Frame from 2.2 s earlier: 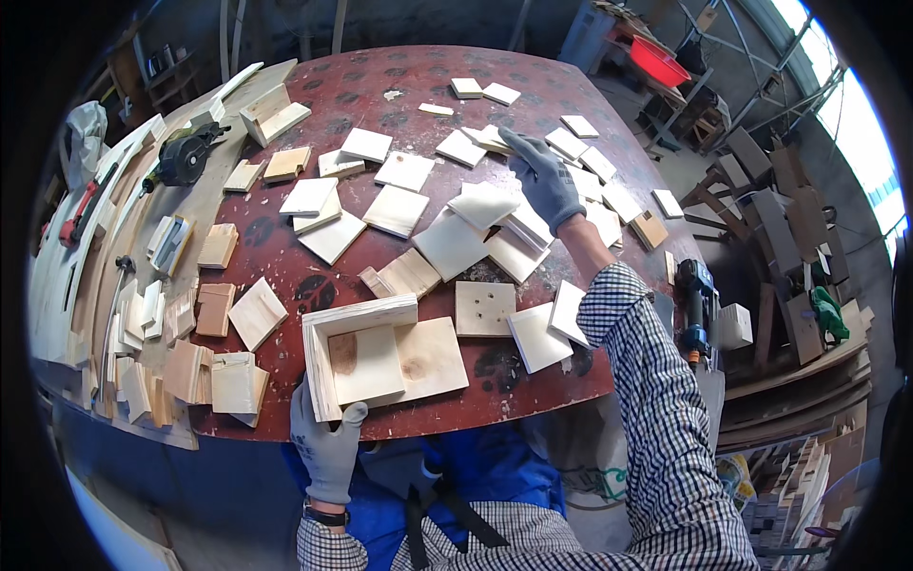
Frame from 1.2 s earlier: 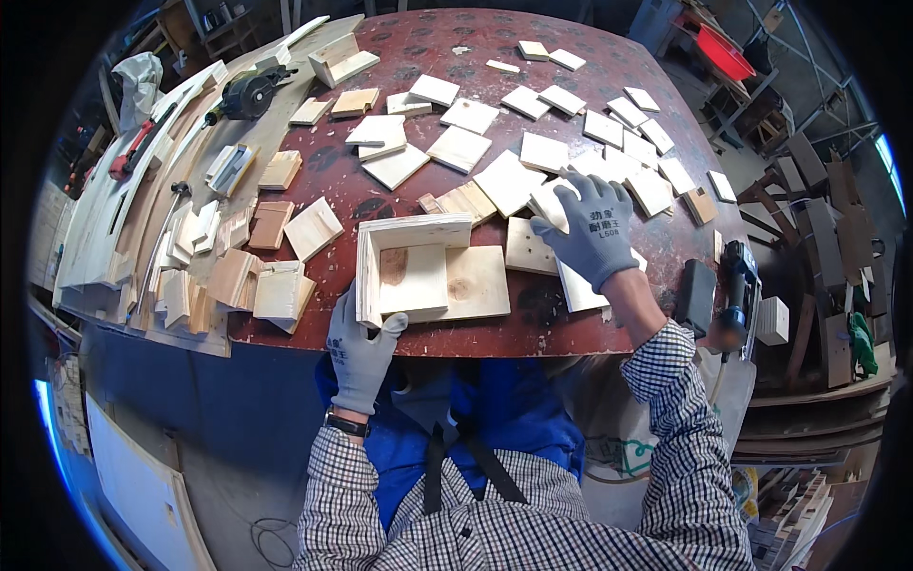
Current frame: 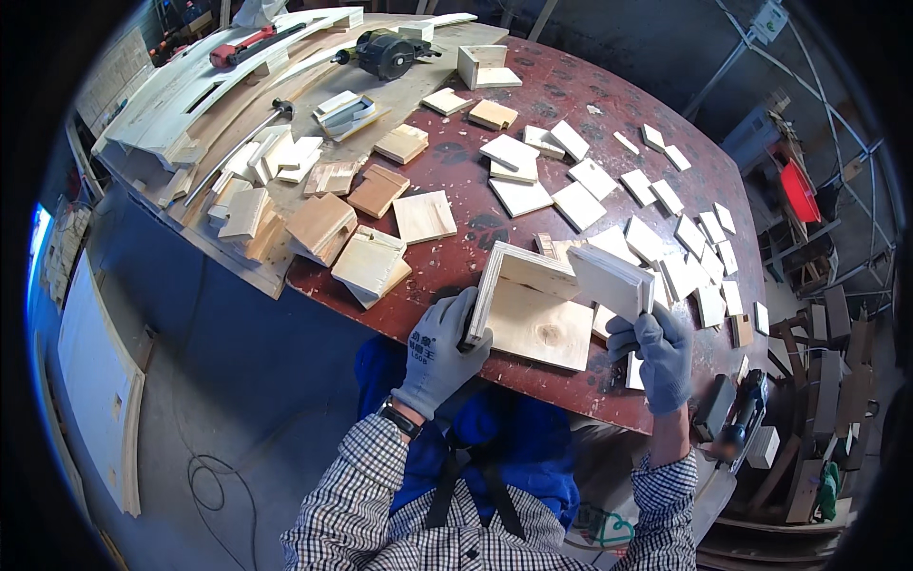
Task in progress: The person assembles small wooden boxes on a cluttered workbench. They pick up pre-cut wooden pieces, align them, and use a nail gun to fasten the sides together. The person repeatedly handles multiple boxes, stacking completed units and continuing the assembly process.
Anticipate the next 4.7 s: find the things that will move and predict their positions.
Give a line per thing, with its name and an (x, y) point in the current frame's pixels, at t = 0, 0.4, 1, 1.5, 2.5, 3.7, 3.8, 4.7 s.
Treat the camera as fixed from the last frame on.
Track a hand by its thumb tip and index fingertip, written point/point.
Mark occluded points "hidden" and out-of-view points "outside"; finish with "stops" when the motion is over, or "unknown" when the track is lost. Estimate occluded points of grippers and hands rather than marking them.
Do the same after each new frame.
stack of wood squares with brown patch: (611, 281) (507, 208) (488, 224) stops
pale wood square: hidden hidden (671, 263) (666, 262) (663, 262) (526, 321) (525, 319) (503, 305)
right hand: (641, 315)/(622, 297) (524, 218)/(516, 192) (660, 268)/(675, 250) (654, 276)/(675, 267) (645, 266)/(675, 254) (510, 319)/(580, 293) (515, 317)/(580, 293) (528, 353)/(548, 300)

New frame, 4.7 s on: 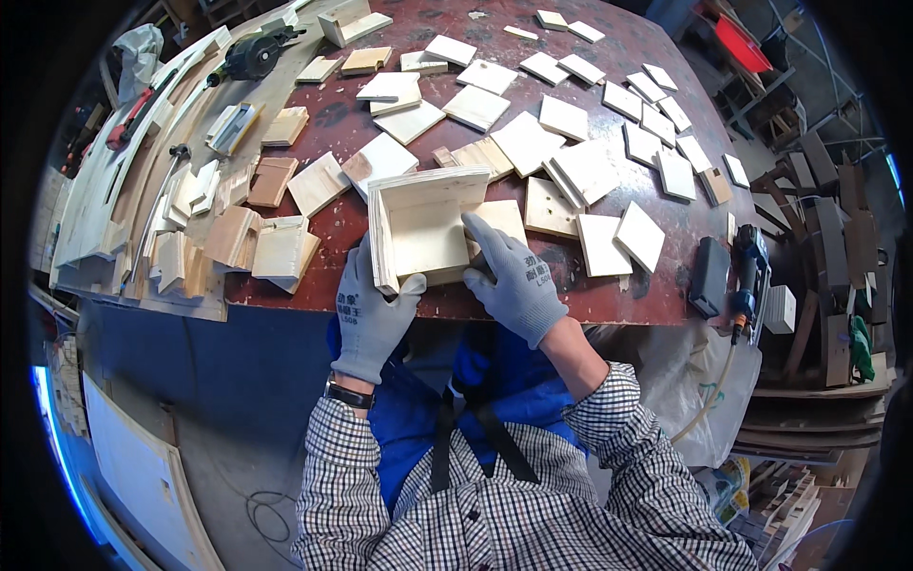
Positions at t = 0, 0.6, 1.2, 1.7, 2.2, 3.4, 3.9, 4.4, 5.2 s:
wood square with tan grain: (586, 171) (581, 169) (428, 239) (428, 235) (422, 231) hidden hidden hidden hidden
pale wood square: hidden hidden (582, 172) (582, 172) (576, 170) (422, 231) (420, 231) (420, 231) hidden
pale wood square: (641, 236) (641, 236) (641, 236) (641, 236) (641, 236) (641, 236) (637, 233) (635, 222) (420, 226)
right hand: (471, 277)/(470, 215) (573, 193)/(601, 155) (407, 286)/(483, 213) (453, 274)/(474, 220) (572, 201)/(603, 158) (482, 279)/(467, 218) (639, 255)/(658, 210) (623, 260)/(648, 215) (436, 259)/(461, 210)

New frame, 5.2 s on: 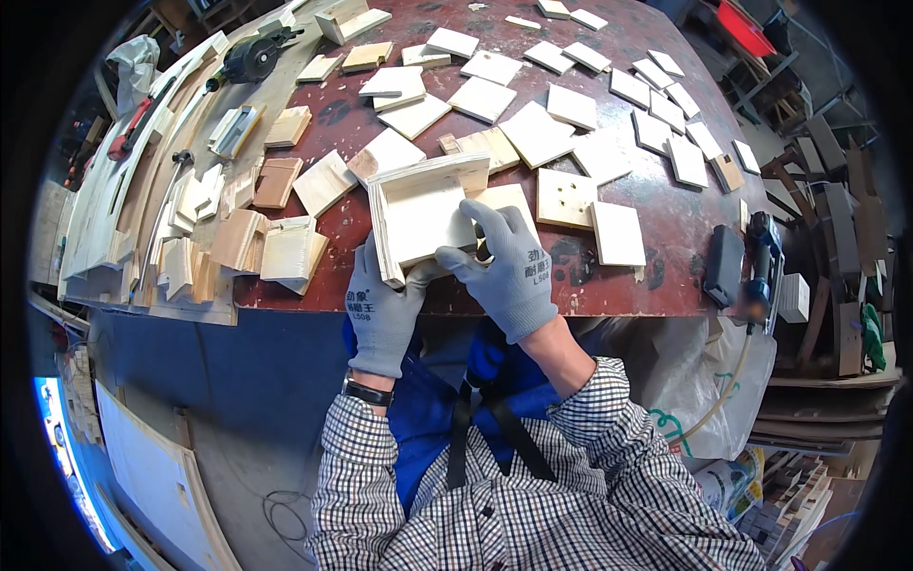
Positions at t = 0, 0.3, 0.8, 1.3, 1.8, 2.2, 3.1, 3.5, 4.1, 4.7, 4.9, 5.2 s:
pale wood square: (618, 234) (618, 234) (619, 232) (554, 219) (426, 218) (429, 217) (427, 219) (427, 219) (427, 219) hidden hidden hidden
wood square with holes: (566, 198) (566, 198) (566, 198) (566, 198) (566, 198) (566, 198) (578, 184) (564, 230) (563, 213) (434, 216) stops
right hand: (447, 254)/(471, 203) (481, 270)/(479, 207) (600, 242)/(641, 211) (508, 273)/(582, 203) (443, 260)/(463, 198) (441, 256)/(475, 203) (598, 202)/(595, 185) (571, 255)/(598, 209) (551, 254)/(583, 205) (450, 267)/(466, 196) (420, 262)/(441, 186) (433, 264)/(495, 181)

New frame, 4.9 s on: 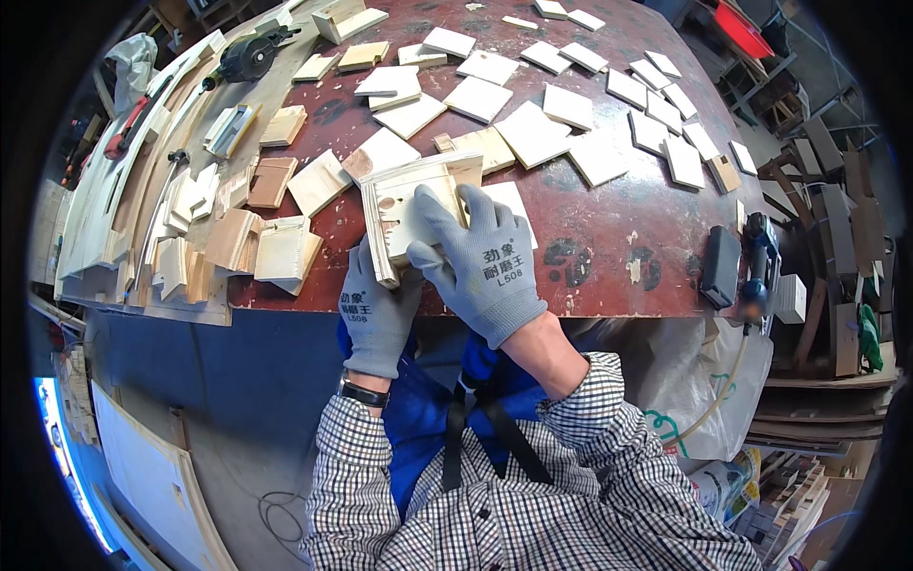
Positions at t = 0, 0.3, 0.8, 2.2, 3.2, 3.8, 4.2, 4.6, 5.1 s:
three-sided wooden corner jig: (428, 211) (427, 210) (424, 210) (449, 214) (430, 210) (433, 209) (429, 211) (426, 210) (421, 215)
left hand: (419, 266)/(383, 236) (420, 266)/(380, 236) (424, 269)/(383, 239) (406, 259)/(389, 193) (403, 272)/(363, 194) (439, 255)/(375, 210) (434, 257)/(376, 215) (435, 260)/(371, 216) (416, 265)/(351, 216)
right hand: (413, 264)/(433, 187) (425, 266)/(488, 181) (429, 250)/(459, 184) (457, 260)/(473, 191) (461, 261)/(461, 191) (464, 264)/(466, 196) (464, 267)/(472, 201) (464, 270)/(465, 206) (454, 279)/(460, 208)

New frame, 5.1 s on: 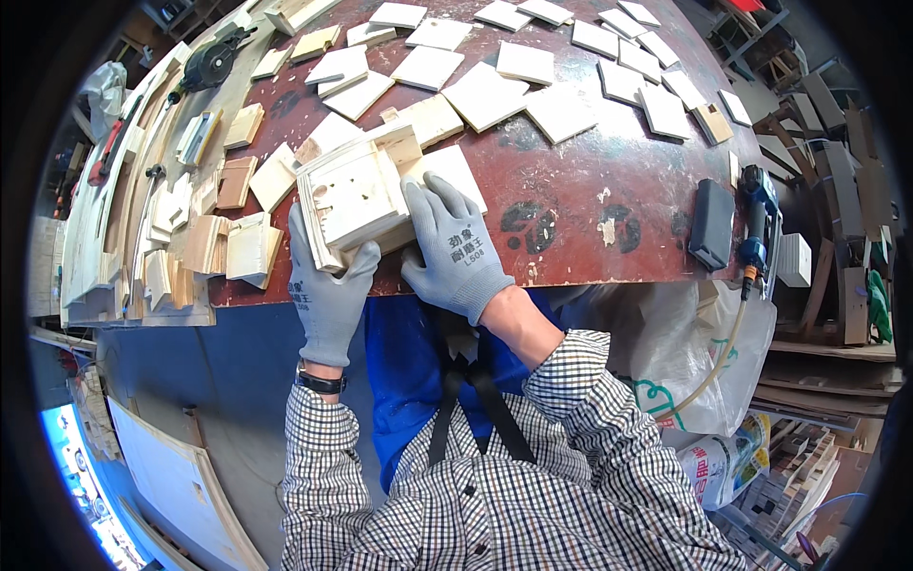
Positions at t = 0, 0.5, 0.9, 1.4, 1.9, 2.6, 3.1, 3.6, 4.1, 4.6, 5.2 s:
three-sided wooden corner jig: (374, 193) (373, 193) (375, 195) (404, 193) stops
pale wood square: (665, 111) (665, 111) (665, 111) (665, 111) (665, 111) (664, 106) (600, 178) (616, 182) stops
left hand: (375, 243)/(306, 204) (368, 247)/(334, 226) (362, 247)/(331, 229) (328, 263)/(266, 196) (396, 219)/(350, 144) (403, 230)/(353, 152) (385, 232)/(345, 154) (381, 234)/(341, 157) (386, 235)/(341, 156) (400, 238)/(351, 161) (411, 235)/(367, 160)
right hand: (415, 254)/(412, 181) (415, 260)/(408, 191) (416, 251)/(421, 182) (415, 260)/(409, 191) (411, 259)/(408, 193) (629, 122)/(672, 111) (569, 213)/(616, 169) (590, 213)/(627, 185) (588, 214)/(624, 184) (591, 219)/(626, 189) (599, 221)/(632, 189)

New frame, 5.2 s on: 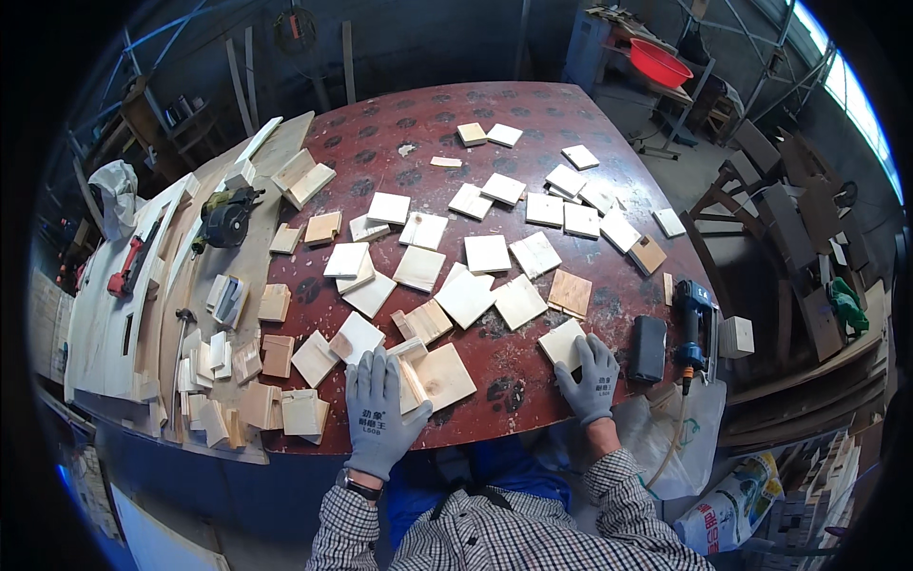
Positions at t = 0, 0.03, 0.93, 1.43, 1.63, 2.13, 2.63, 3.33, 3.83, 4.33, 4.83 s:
left hand: (426, 407)/(389, 358) (427, 406)/(390, 357) (432, 400)/(394, 353) (410, 415)/(339, 370) (408, 430)/(351, 390) (407, 417)/(389, 364) (409, 413)/(385, 365) (412, 402)/(381, 370) (413, 404)/(383, 379) (407, 414)/(378, 377) (391, 415)/(361, 377)

